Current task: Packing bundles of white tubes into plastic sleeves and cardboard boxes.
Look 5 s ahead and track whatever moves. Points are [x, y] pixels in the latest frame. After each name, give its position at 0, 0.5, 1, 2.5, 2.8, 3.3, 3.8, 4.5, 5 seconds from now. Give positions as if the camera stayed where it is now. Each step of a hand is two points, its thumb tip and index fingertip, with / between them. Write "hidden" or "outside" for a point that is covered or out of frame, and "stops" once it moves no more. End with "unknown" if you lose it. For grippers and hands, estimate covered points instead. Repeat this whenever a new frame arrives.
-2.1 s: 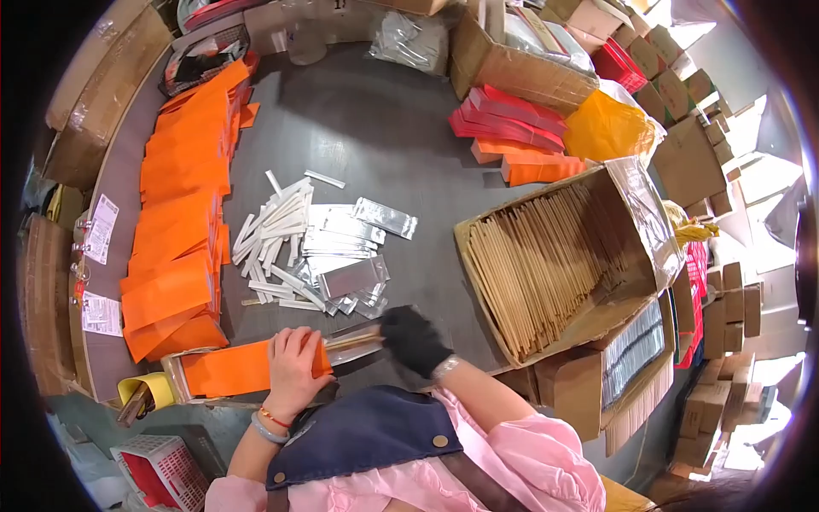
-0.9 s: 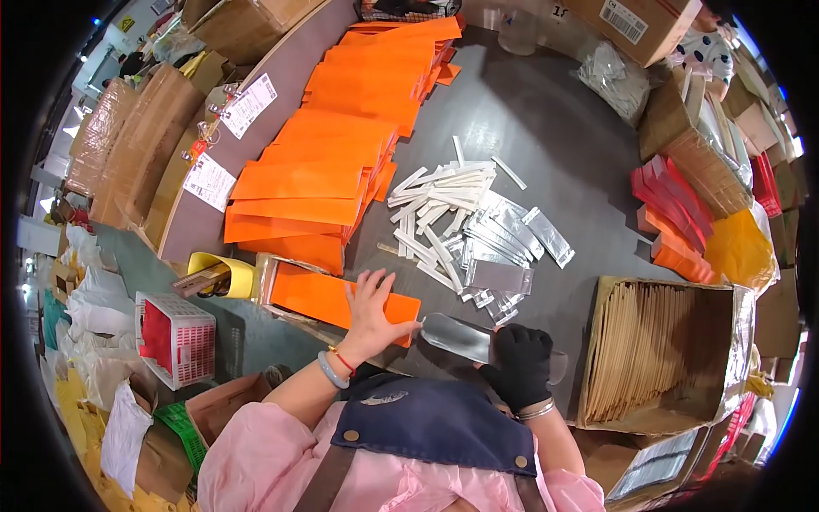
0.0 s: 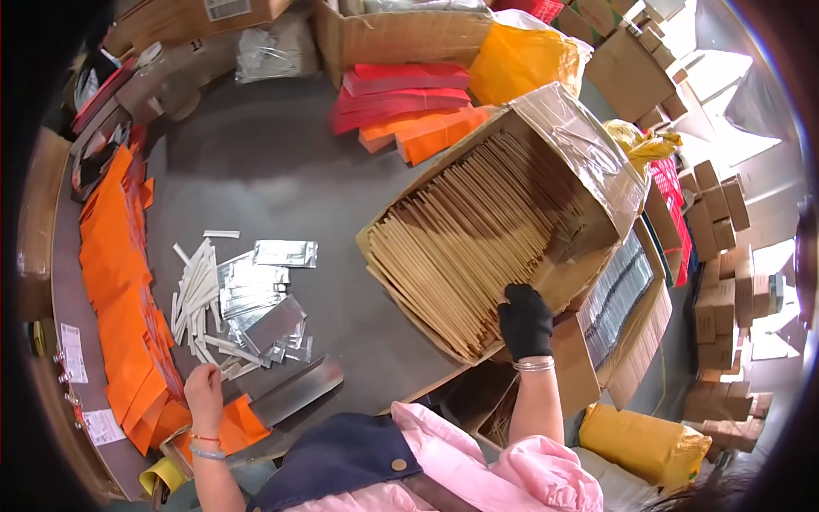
curved metal scoop: [298, 392] [298, 392] [298, 392] [298, 392] [298, 392] [300, 359] [309, 383] [304, 390] [304, 390]
orange paper sleeve: [230, 428] [230, 428] [230, 428] [222, 438] [231, 429] [173, 416] [144, 410] stops
orange paper sleeve: hidden hidden hidden hidden hidden [228, 437] [205, 444] [183, 454] [183, 454]
foil packet with white wrapped stick: [274, 325] [274, 325] [275, 322] [296, 391] hidden hidden hidden hidden hidden
left hand: [215, 373]/[214, 372] [224, 378]/[222, 376] [265, 343]/[262, 339] [301, 425]/[270, 390] [303, 412]/[277, 379] [218, 403]/[216, 397] [276, 405]/[231, 388] [234, 371]/[230, 372] [287, 252]/[284, 247]
right hand: [505, 300]/[509, 290] [494, 288]/[503, 277] [471, 287]/[477, 272] [332, 383]/[322, 375] [310, 394]/[305, 380] [335, 375]/[320, 343] [335, 392]/[318, 358] [425, 294]/[427, 273] [498, 278]/[500, 267]

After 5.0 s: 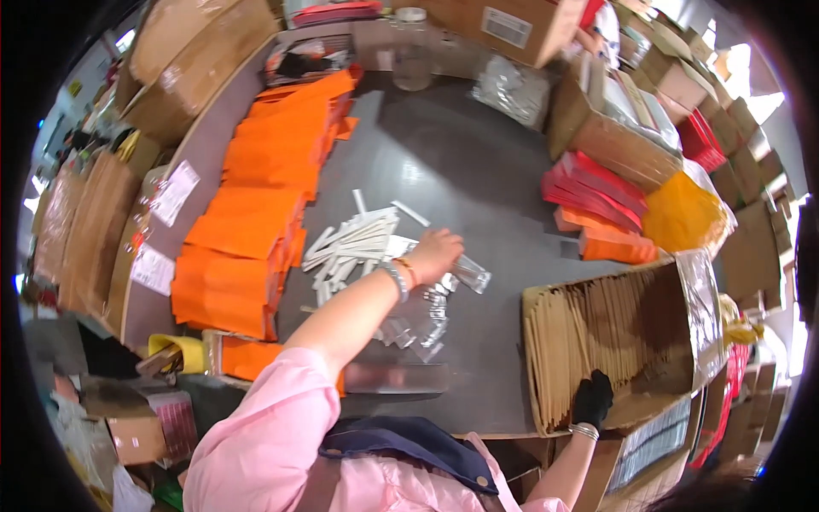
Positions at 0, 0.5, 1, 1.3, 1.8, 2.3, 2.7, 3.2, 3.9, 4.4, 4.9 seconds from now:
curved metal scoop: [397, 378] [397, 378] [397, 378] [397, 378] [411, 355] [397, 376] [367, 377] [400, 377] stops
orange paper sleeve: [256, 361] [256, 361] [275, 364] [289, 366] [243, 309] [227, 266] stops
orange paper sleeve: hidden hidden hidden hidden [297, 371] [264, 363] [282, 362] stops
pair of wooden chopsticks: hidden [580, 332] [396, 374] [397, 371] hidden hidden hidden hidden hidden hidden hidden
pair of wooden chopsticks: hidden hidden hidden hidden hidden hidden hidden hidden hidden [622, 333] [580, 317]
foil packet with white wrapped stick: [466, 270] [414, 357] [393, 379] hidden hidden hidden hidden hidden hidden hidden hidden
left hand: [453, 264]/[453, 259] [405, 356]/[401, 351] [367, 399]/[365, 358] [379, 394]/[384, 357] [303, 334]/[316, 322] [358, 376]/[326, 333] [361, 338]/[353, 306] [357, 314]/[354, 312] [366, 339]/[364, 336] [363, 344]/[359, 339] [366, 346]/[364, 342]
right hand: [588, 382]/[593, 374] [587, 377]/[590, 369] [431, 381]/[426, 368] [398, 381]/[404, 371] [428, 385]/[441, 354] [423, 396]/[431, 361] [394, 387]/[401, 353] [592, 370]/[602, 365] [590, 373]/[597, 368] [610, 378]/[620, 374] [572, 362]/[569, 367]

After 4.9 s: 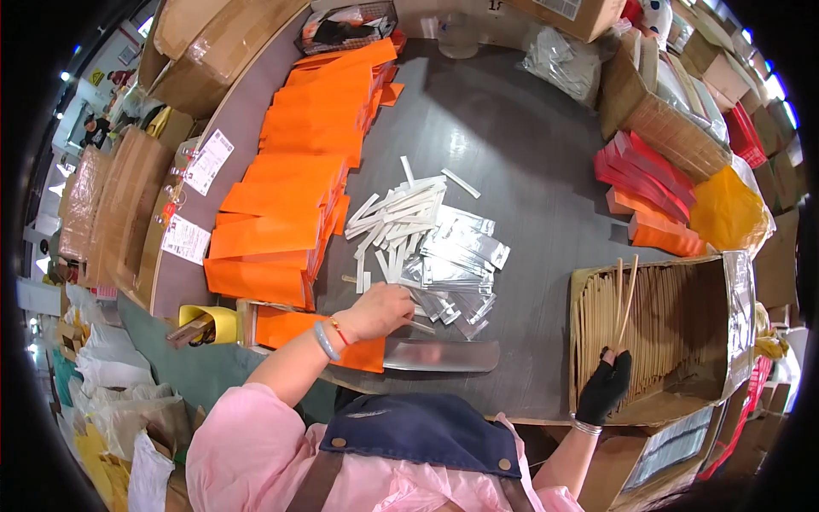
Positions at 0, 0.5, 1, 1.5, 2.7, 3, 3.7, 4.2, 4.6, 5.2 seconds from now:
curved metal scoop: [442, 356] [442, 356] [442, 356] [442, 356] [418, 358] [381, 358] [431, 361] stops
orange paper sleeve: [307, 334] [307, 334] [307, 334] [306, 342] [256, 252] stops
orange paper sleeve: hidden hidden hidden hidden [295, 337] [297, 336] [316, 339] stops
pair of wooden chopsticks: [624, 305] [561, 317] [464, 329] [453, 348] hidden hidden hidden hidden hidden hidden
pair of wooden chopsticks: hidden hidden hidden hidden hidden hidden hidden [660, 320] [471, 335] hidden
foil packet with white wrapped stick: hidden [475, 243] [442, 355] [437, 352] hidden hidden hidden hidden hidden hidden
foil packet with white wrapped stick: hidden hidden hidden hidden hidden hidden [471, 250] [469, 257] [436, 354] hidden
left hand: [406, 320]/[404, 316] [462, 244]/[462, 234] [421, 362]/[419, 348] [406, 374]/[413, 332] [391, 349]/[361, 308] [395, 346]/[373, 300] [453, 253]/[453, 250] [458, 255]/[456, 243] [411, 368]/[416, 345] [420, 366]/[427, 327]
right hand: [612, 351]/[608, 357] [554, 346]/[550, 344] [506, 349]/[501, 335] [490, 350]/[490, 345] [457, 377]/[472, 341] [404, 371]/[414, 333] [622, 366]/[630, 364] [639, 368]/[647, 362] [516, 357]/[512, 342] [428, 359]/[434, 341]

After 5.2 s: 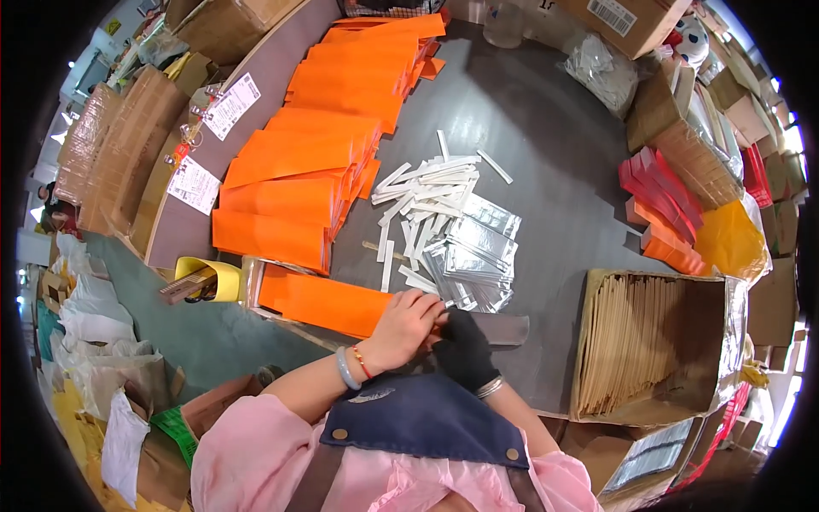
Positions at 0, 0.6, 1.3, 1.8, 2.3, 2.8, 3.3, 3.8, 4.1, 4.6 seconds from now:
curved metal scoop: [502, 329] [476, 309] [426, 329] [449, 336] [449, 336] [449, 336] [449, 336] [504, 330] [476, 311] [461, 334]
orange paper sleeve: [342, 305] [270, 211] [271, 227] [271, 227] [271, 227] [271, 227] [271, 227] [271, 227] hidden hidden
orange paper sleeve: hidden [346, 313] [311, 303] [342, 306] [342, 306] [342, 306] [331, 308] [348, 310] [302, 234] [267, 234]
orange paper sleeve: hidden hidden hidden hidden hidden hidden hidden hidden [350, 315] [319, 301]
pair of wooden chopsticks: hidden hidden hidden hidden hidden [613, 327] [444, 335] hidden hidden hidden
foil packet with white wrapped stick: hidden hidden hidden [491, 214] [490, 220] [483, 319] [441, 338] hidden hidden hidden
left hand: [431, 346]/[445, 306] [355, 256]/[356, 230] [397, 291]/[380, 272] [428, 247]/[423, 246] [472, 224]/[477, 209] [450, 326]/[454, 315] [406, 351]/[416, 310] [429, 332]/[442, 314] [367, 267]/[371, 263] [407, 328]/[381, 275]
right hand: [440, 338]/[448, 321] [484, 341]/[510, 311] [437, 344]/[449, 309] [623, 361]/[634, 357] [619, 367]/[624, 362] [606, 357]/[609, 352] [478, 346]/[477, 338] [441, 347]/[459, 316] [484, 349]/[507, 318] [476, 360]/[495, 327]

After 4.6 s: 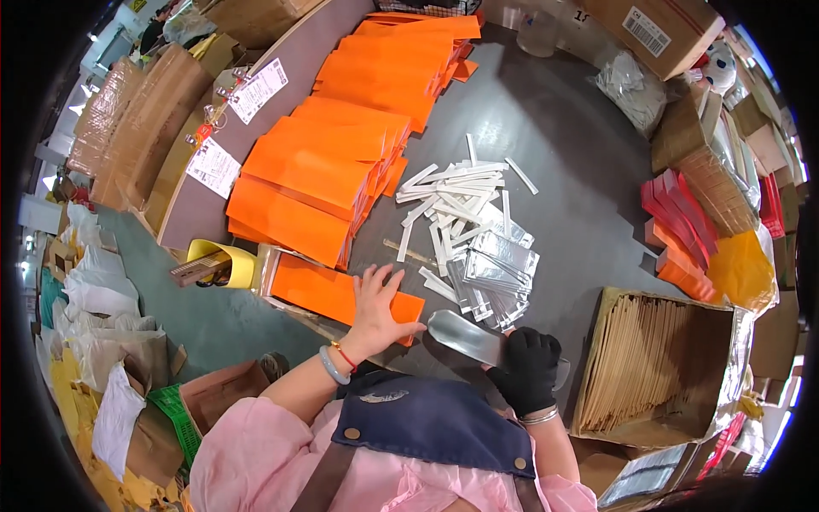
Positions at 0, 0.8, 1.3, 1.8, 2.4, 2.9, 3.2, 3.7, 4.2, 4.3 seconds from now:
curved metal scoop: [476, 340] [481, 342] [481, 342] [481, 342] [481, 342] [486, 324] [486, 332] [468, 337] [497, 347] [497, 347]
orange paper sleeve: [335, 294] [350, 300] [350, 300] [350, 300] [358, 305] [323, 245] [287, 225] stops
orange paper sleeve: hidden hidden hidden hidden hidden [375, 319] [375, 319] [335, 293] [362, 308] [362, 308]
pair of wooden chopsticks: hidden hidden hidden [567, 329] [480, 332] hidden hidden hidden hidden hidden
foil packet with white wrapped stick: hidden [471, 231] [507, 249] [459, 335] [467, 336] hidden hidden hidden hidden hidden
left hand: [421, 329]/[400, 273] [460, 236]/[456, 233] [492, 256]/[494, 239] [435, 343]/[444, 315] [434, 348]/[454, 311] [404, 290]/[406, 289] [404, 301]/[393, 252] [420, 322]/[405, 266] [495, 220]/[500, 220] [495, 221]/[496, 221]
right hand: [487, 367]/[509, 336] [603, 367]/[620, 358] [623, 387]/[629, 383] [597, 372]/[600, 361] [496, 341]/[500, 329] [491, 355]/[515, 327] [489, 357]/[515, 330] [426, 349]/[445, 314] [611, 368]/[624, 363] [627, 380]/[637, 376]

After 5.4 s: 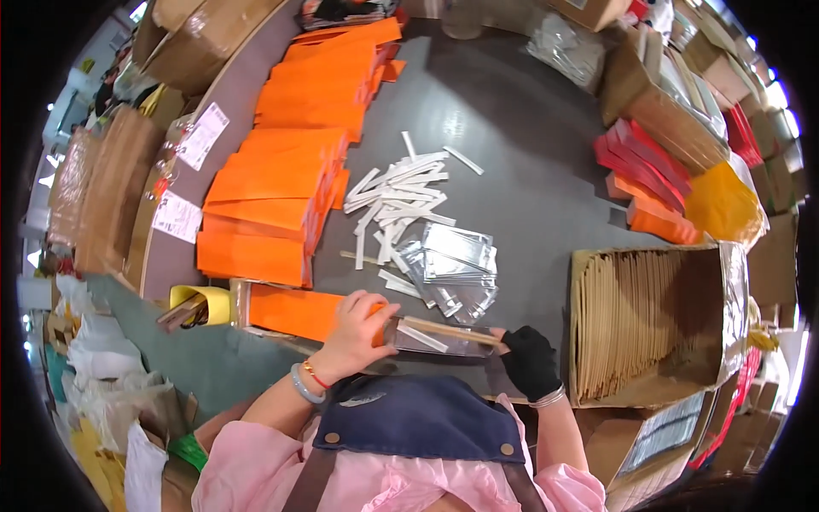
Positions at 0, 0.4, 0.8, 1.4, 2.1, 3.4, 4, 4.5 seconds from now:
curved metal scoop: [448, 344] [448, 344] [421, 338] [424, 328] [437, 332] [437, 332] [437, 332] [446, 300]
orange paper sleeve: [307, 315] [323, 317] [329, 323] [245, 217] [245, 217] [245, 217] [245, 217] hidden
orange paper sleeve: hidden hidden hidden [301, 312] [312, 317] [312, 317] [324, 316] [272, 235]
pair of wooden chopsticks: hidden hidden hidden hidden hidden [483, 310] [430, 323] hidden
foil packet with white wrapped stick: hidden hidden hidden hidden [432, 222] [437, 331] hidden hidden
left hand: [394, 348]/[398, 316] [407, 352]/[413, 311] [407, 341]/[420, 335] [390, 328]/[358, 281] [430, 219]/[432, 214] [421, 343]/[425, 319] [414, 343]/[421, 303] [339, 268]/[348, 257]
right hand: [506, 343]/[501, 332] [477, 332]/[480, 324] [441, 355]/[454, 316] [455, 355]/[474, 318] [565, 327]/[578, 313] [533, 334]/[530, 327] [441, 335]/[447, 323] [480, 340]/[498, 307]

